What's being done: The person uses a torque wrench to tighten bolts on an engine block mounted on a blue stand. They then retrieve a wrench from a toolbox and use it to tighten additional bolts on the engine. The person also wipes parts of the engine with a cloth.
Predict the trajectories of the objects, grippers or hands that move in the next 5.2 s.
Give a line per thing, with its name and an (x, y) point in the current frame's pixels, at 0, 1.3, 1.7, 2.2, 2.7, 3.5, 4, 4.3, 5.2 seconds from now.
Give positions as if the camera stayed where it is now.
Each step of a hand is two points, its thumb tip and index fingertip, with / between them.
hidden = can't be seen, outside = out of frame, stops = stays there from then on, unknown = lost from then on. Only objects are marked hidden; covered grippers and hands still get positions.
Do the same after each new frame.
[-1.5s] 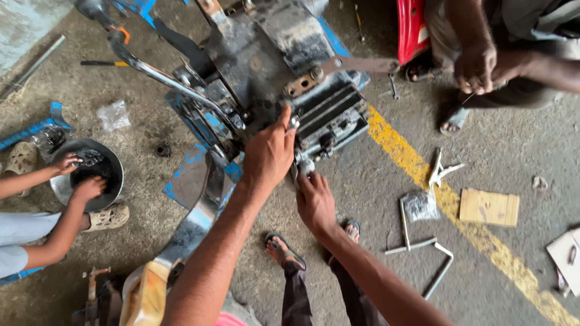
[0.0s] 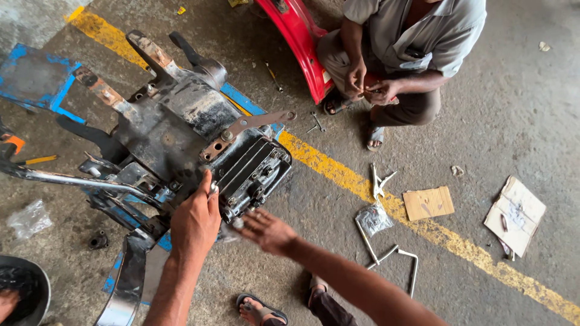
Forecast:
grey cloth rag: (233, 227) (303, 181) (345, 162) (293, 131) (295, 143) (262, 205) (247, 213) (241, 233) (251, 218)
silver open-end wrench: (213, 188) (219, 184) (210, 186) (213, 181) (218, 184) (213, 178) (219, 174) (223, 174) (224, 173)
left hand: (216, 190)/(207, 171) (216, 190)/(207, 167) (212, 187)/(204, 162) (215, 181)/(209, 161) (220, 179)/(216, 159) (212, 181)/(203, 159) (219, 178)/(207, 156) (220, 180)/(211, 158) (222, 179)/(213, 154)
right hand: (262, 246)/(234, 231) (322, 174)/(289, 174) (344, 167)/(341, 157) (297, 139)/(289, 133) (301, 162)/(296, 149) (254, 219)/(251, 203) (238, 237)/(237, 228) (236, 236)/(241, 228) (237, 234)/(246, 227)

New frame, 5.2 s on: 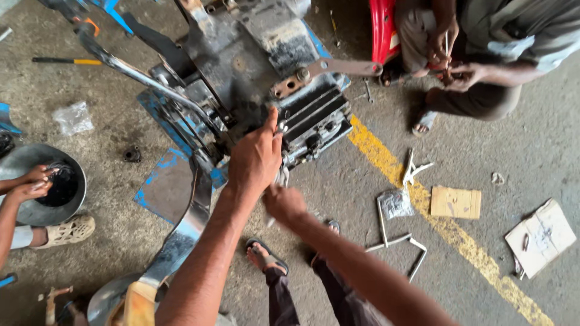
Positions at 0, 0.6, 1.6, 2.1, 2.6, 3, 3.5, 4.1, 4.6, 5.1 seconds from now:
grey cloth rag: (280, 181) (284, 180) (249, 246) (395, 179) (391, 145) hidden hidden hidden (340, 80) (368, 74)
silver open-end wrench: (281, 129) (276, 132) (281, 125) (279, 158) (334, 109) (336, 58) (347, 67) (347, 68) (345, 68) (346, 63)
left hand: (279, 135)/(270, 108) (276, 138)/(267, 112) (282, 129)/(275, 103) (289, 146)/(280, 121) (338, 104)/(333, 90) (330, 56)/(333, 35) (337, 64)/(337, 42) (337, 67)/(337, 46) (336, 66)/(334, 49) (335, 63)/(334, 50)
right hand: (266, 195)/(273, 190) (288, 201)/(291, 192) (264, 242)/(258, 239) (420, 193)/(396, 175) (389, 156)/(384, 149) (348, 132)/(341, 123) (340, 95)/(334, 85) (344, 90)/(334, 80) (348, 96)/(337, 94) (362, 73)/(362, 69)

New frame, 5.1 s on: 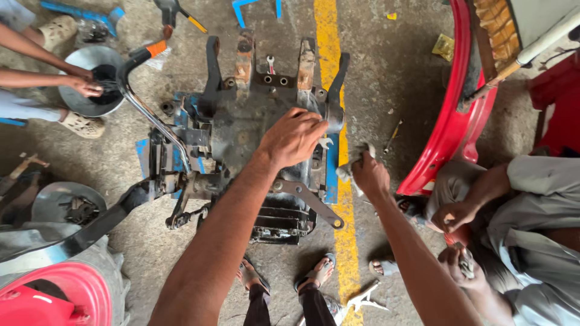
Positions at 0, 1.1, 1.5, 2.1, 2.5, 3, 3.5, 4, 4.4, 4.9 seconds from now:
grey cloth rag: (355, 165) (344, 174) (356, 148) (383, 155) (365, 152) (340, 147) (354, 166) (333, 146) (320, 145) (323, 150)
silver open-end wrench: (324, 142) (342, 154) (346, 158) (339, 156) (340, 157) (340, 152) (336, 147) (336, 142) (321, 142) (324, 147)
left hand: (316, 136)/(323, 126) (337, 144)/(347, 134) (338, 149)/(350, 133) (333, 149)/(341, 134) (333, 149)/(342, 134) (334, 146)/(343, 130) (328, 139)/(337, 125) (327, 139)/(334, 128) (318, 139)/(321, 128) (317, 141)/(319, 133)
right hand: (350, 161)/(355, 158) (345, 182)/(342, 176) (333, 169)/(336, 162) (375, 149)/(377, 148) (340, 154)/(346, 148) (328, 157)/(327, 149) (341, 145)/(338, 138) (331, 167)/(324, 157) (316, 166)/(311, 157) (314, 166)/(309, 156)

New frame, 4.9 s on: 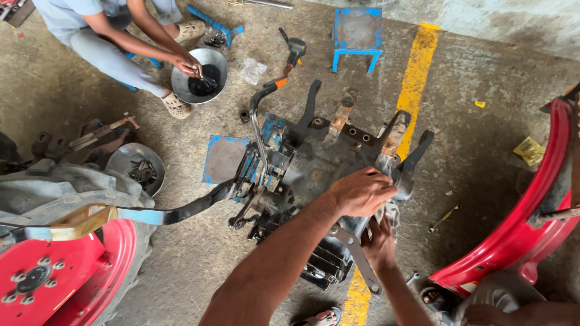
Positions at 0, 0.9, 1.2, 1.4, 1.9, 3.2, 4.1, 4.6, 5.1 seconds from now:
grey cloth rag: (385, 215) (386, 273) (410, 228) (388, 259) (354, 296) (370, 275) (371, 275) (369, 276) (363, 285)
silver open-end wrench: (388, 207) (408, 220) (412, 226) (411, 223) (407, 215) hidden (422, 196) (422, 200) (426, 200)
left hand: (383, 200)/(388, 194) (403, 211)/(418, 200) (405, 214)/(422, 206) (406, 213)/(422, 204) (402, 206)/(418, 195) unknown
right hand: (371, 226)/(370, 214) (399, 279)/(391, 268) (395, 245)/(397, 237) (385, 276)/(382, 270) (351, 298)/(351, 291) (372, 272)/(370, 269) (372, 274)/(368, 266) (373, 275)/(371, 266) (376, 278)/(370, 272)

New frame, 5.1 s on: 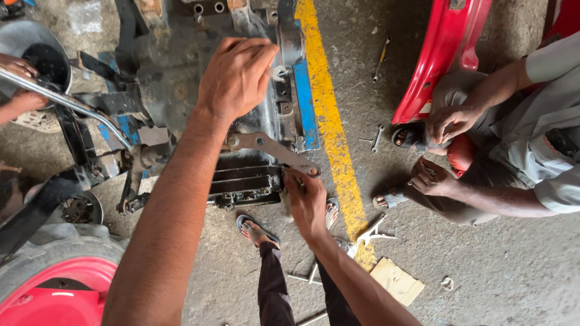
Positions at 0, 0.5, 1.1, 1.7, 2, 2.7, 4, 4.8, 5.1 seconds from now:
grey cloth rag: (289, 192) (308, 213) (272, 228) (286, 229) (280, 225) (254, 237) (299, 213) (292, 226) (289, 233)
silver open-end wrench: (278, 73) (270, 74) (270, 76) (268, 76) (270, 75) (265, 78) (271, 75) (273, 78) (277, 81)
left hand: (268, 66)/(274, 49) (258, 67)/(264, 49) (257, 72)/(262, 52) (255, 72)/(262, 52) (257, 72)/(262, 51) (253, 73)/(258, 52) (264, 61)/(273, 51) (265, 68)/(273, 53) (268, 72)/(275, 55)
right hand: (294, 177)/(288, 176) (297, 182)/(298, 192) (271, 201)/(284, 164) (286, 205)/(283, 176) (279, 200)/(286, 164) (254, 208)/(269, 169) (298, 185)/(292, 188) (294, 200)/(289, 170) (293, 207)/(292, 171)

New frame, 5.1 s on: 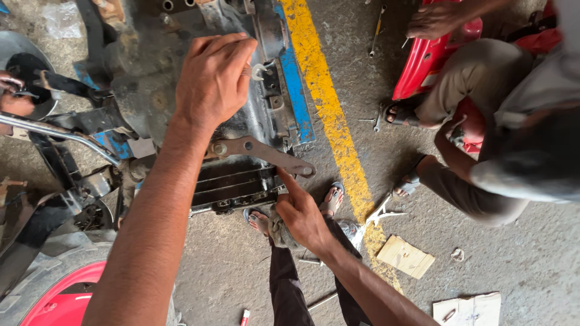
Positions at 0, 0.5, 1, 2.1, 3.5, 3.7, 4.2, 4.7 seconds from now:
grey cloth rag: (282, 233) (272, 236) (270, 220) hidden (262, 207) (258, 202) (220, 226) (184, 249)
silver open-end wrench: (256, 72) (258, 74) (271, 74) (304, 66) (220, 42) (177, 127) (192, 225) hidden
left hand: (246, 62)/(252, 42) (246, 67)/(247, 49) (259, 71)/(257, 52) (289, 60)/(290, 52) (222, 48)/(220, 19) (185, 115)/(185, 89) (191, 220)/(202, 200) (186, 207)/(203, 202)
right hand: (284, 206)/(283, 167) (272, 212)/(275, 168) (267, 214)/(274, 166) (244, 202)/(259, 177) (253, 181)/(257, 139) (245, 172)/(253, 121) (255, 175)/(236, 137) (201, 199)/(211, 175)

